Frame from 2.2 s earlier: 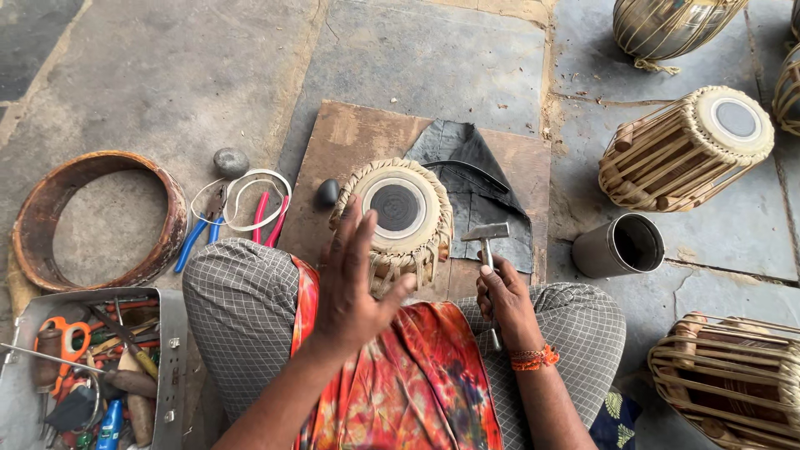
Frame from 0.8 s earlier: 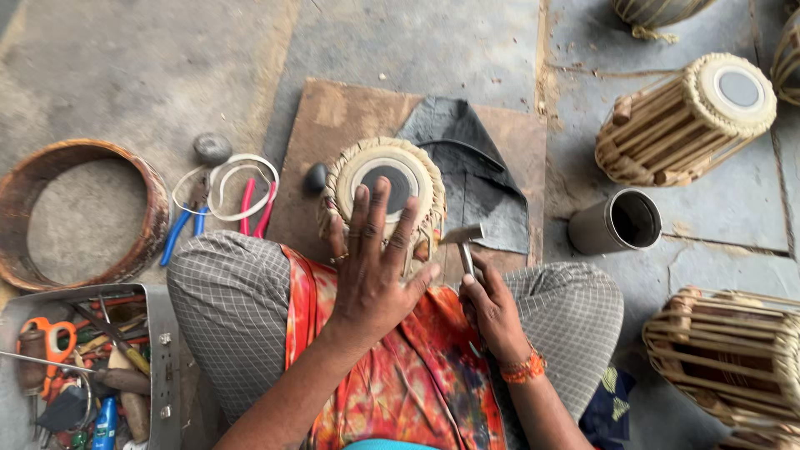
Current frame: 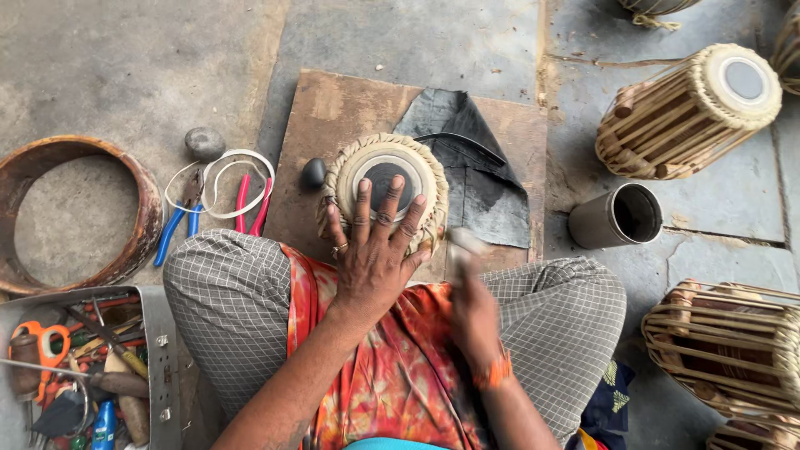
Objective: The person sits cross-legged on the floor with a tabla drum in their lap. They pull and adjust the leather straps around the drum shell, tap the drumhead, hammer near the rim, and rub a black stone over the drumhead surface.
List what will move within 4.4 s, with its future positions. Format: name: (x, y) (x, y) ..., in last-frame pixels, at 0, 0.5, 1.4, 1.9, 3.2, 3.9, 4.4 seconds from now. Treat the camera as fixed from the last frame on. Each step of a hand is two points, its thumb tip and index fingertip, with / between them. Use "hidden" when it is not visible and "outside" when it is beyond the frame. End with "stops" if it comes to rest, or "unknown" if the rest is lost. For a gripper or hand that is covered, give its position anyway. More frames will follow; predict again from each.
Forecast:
small tabla drum with leather straps: (385, 200) (381, 206) (388, 213) (393, 217) (398, 217) (390, 212) (392, 212)
metal hammer with hooked handle: (469, 269) (488, 263) (500, 256) (500, 266) (483, 293) (490, 261) (491, 250)
left hand: (428, 251)/(422, 201) (427, 258)/(421, 205) (392, 267)/(353, 205) (408, 281)/(358, 223) (401, 289)/(383, 223) (430, 272)/(433, 214) (427, 271)/(426, 210)
right hand: (460, 282)/(468, 249) (485, 275)/(490, 243) (492, 261)/(496, 238) (489, 273)/(493, 247) (494, 278)/(467, 269) (492, 272)/(487, 252) (478, 253)/(488, 238)

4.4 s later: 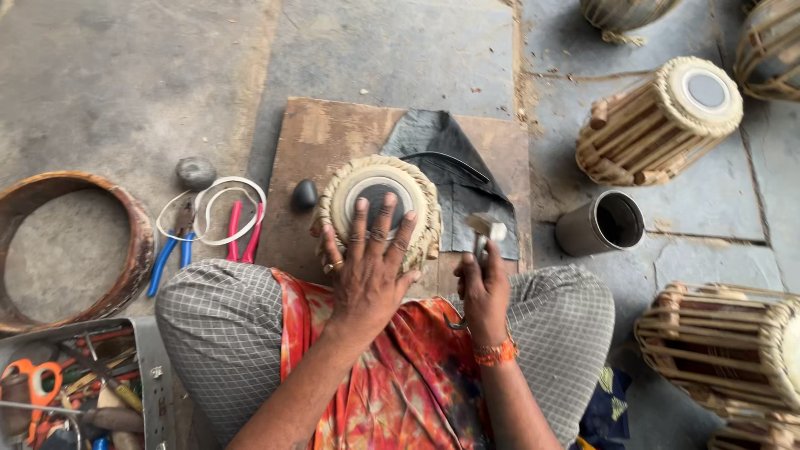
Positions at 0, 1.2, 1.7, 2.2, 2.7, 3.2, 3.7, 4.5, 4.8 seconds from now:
metal hammer with hooked handle: (480, 254) (481, 277) (474, 293) (471, 293) (513, 280) (474, 282) (468, 296) stops
left hand: (418, 276)/(412, 214) (392, 284)/(348, 225) (394, 286)/(339, 228) (424, 283)/(387, 219) (417, 285)/(416, 223) (420, 295)/(403, 228) (392, 286)/(355, 227) (379, 295)/(348, 228) (405, 291)/(346, 238)
right hand: (468, 257)/(477, 241) (490, 270)/(481, 263) (469, 289)/(460, 274) (470, 298)/(464, 275) (499, 296)/(498, 274) (468, 291)/(471, 267) (462, 292)/(453, 289) stops

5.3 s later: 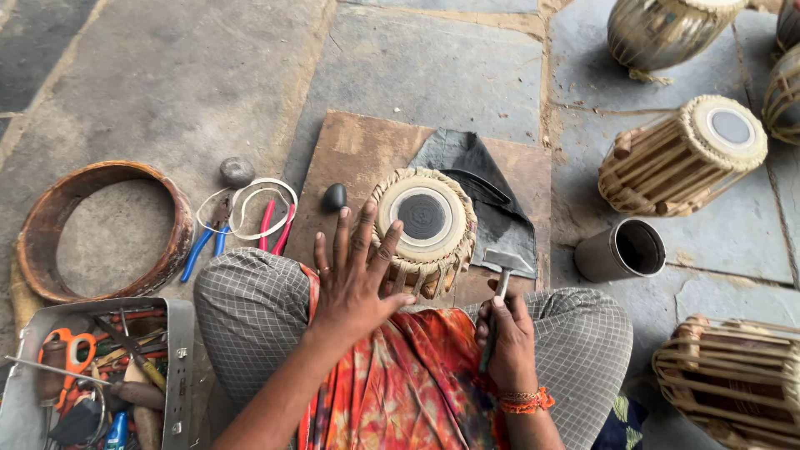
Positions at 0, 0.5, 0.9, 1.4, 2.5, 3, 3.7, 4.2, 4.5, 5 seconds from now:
metal hammer with hooked handle: (499, 297) (503, 295) (538, 284) (498, 302) (491, 309) stops
left hand: (414, 296)/(399, 217) (459, 293)/(457, 226) (446, 289)/(449, 226) (449, 282)/(428, 223) (456, 287)/(448, 229) (452, 281)/(429, 223) (425, 283)/(374, 200) (410, 299)/(391, 209) (455, 291)/(449, 229) (439, 288)/(414, 234)
right hand: (499, 299)/(492, 287) (501, 302)/(497, 283) (518, 290)/(520, 279) (491, 307)/(491, 282) (496, 303)/(475, 297) (498, 303)/(478, 295) (486, 306)/(477, 296) (481, 307)/(473, 296) (478, 312)/(472, 300) (488, 305)/(475, 295)

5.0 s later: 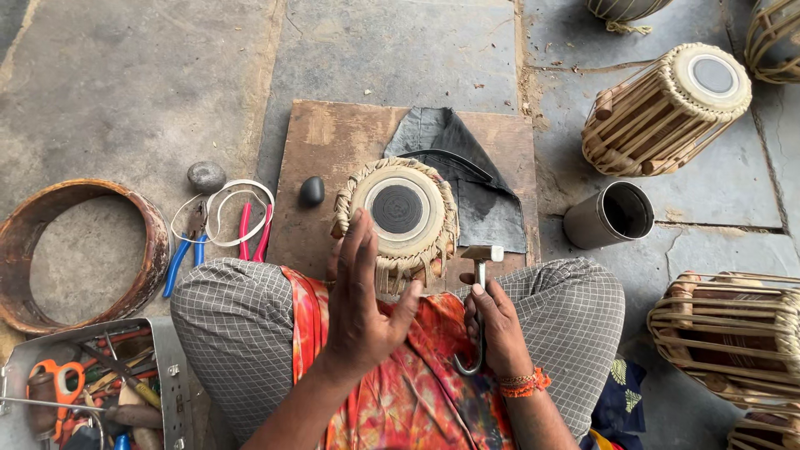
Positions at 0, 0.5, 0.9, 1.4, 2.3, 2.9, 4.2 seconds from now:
metal hammer with hooked handle: (480, 292) (463, 294) (472, 299) (509, 269) (534, 195) (518, 203) (521, 207)
left hand: (419, 281)/(382, 230) (398, 292)/(390, 241) (405, 282)/(367, 221) (432, 275)/(430, 214) (416, 285)/(385, 225) (417, 285)/(380, 212) (400, 297)/(355, 248)
right hand: (476, 288)/(463, 278) (450, 303)/(454, 284) (459, 306)/(462, 284) (500, 282)/(505, 264) (524, 197)/(533, 175) (506, 185)/(521, 168) (435, 206)/(448, 161)

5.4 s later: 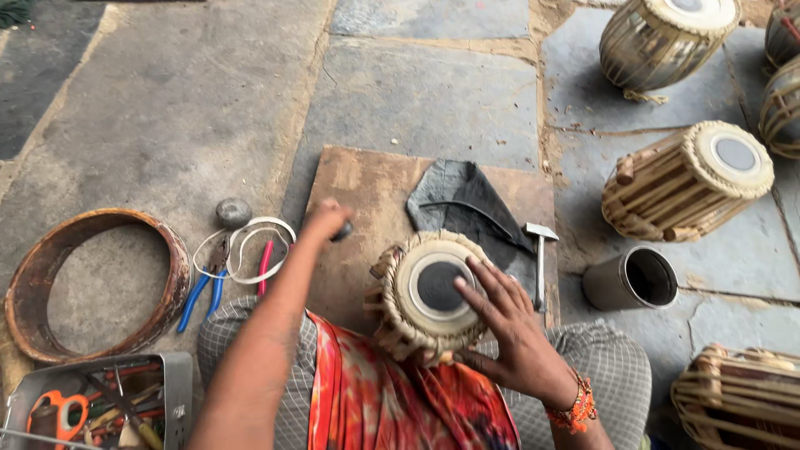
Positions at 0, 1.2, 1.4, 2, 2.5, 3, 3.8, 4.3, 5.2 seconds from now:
small tabla drum with leather straps: (432, 296) (432, 329) (425, 318) (424, 284) (423, 280) (428, 294) (458, 310) (465, 299) (457, 304)
smooth black oval stone: (341, 229) (293, 272) (330, 242) (341, 241) (344, 245) (364, 260) hidden hidden hidden
left hand: (362, 207)/(348, 211) (295, 238)/(303, 237) (328, 210)/(339, 212) (339, 211)/(347, 213) (342, 216)/(349, 218) (367, 226)/(366, 220) (493, 252)/(497, 252) (522, 289)/(505, 282) (515, 299)/(501, 298)
right hand: (456, 361)/(463, 279) (450, 367)/(466, 306) (441, 369)/(457, 308) (438, 358)/(429, 307) (440, 341)/(449, 277) (446, 343)/(456, 284) (493, 253)/(471, 233) (497, 251)/(478, 231) (501, 264)/(486, 242)

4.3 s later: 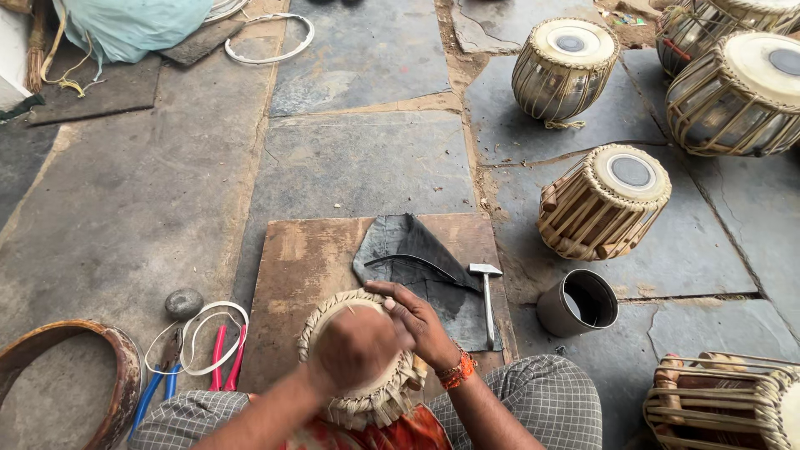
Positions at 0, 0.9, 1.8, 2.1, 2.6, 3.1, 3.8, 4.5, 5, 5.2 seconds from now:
small tabla drum with leather straps: (362, 359) (358, 364) (355, 367) (353, 370) (354, 375) (350, 366) (351, 368) (355, 379) (352, 374) (352, 384)
left hand: (407, 340)/(391, 336) (400, 352)/(388, 353) (400, 360)/(402, 341) (399, 361)/(400, 343) (394, 335)/(389, 321) (392, 331)/(378, 327) (397, 327)/(384, 324) (404, 330)/(390, 327) (403, 325)/(385, 319) (405, 332)/(391, 321)
right hand: (387, 305)/(371, 288) (394, 316)/(382, 296) (393, 318)/(380, 297) (393, 320)/(378, 299) (392, 319)/(379, 299) (390, 321)/(378, 297) (394, 319)/(381, 305) (387, 324)/(382, 311) (392, 322)/(385, 318) (395, 321)/(383, 313)

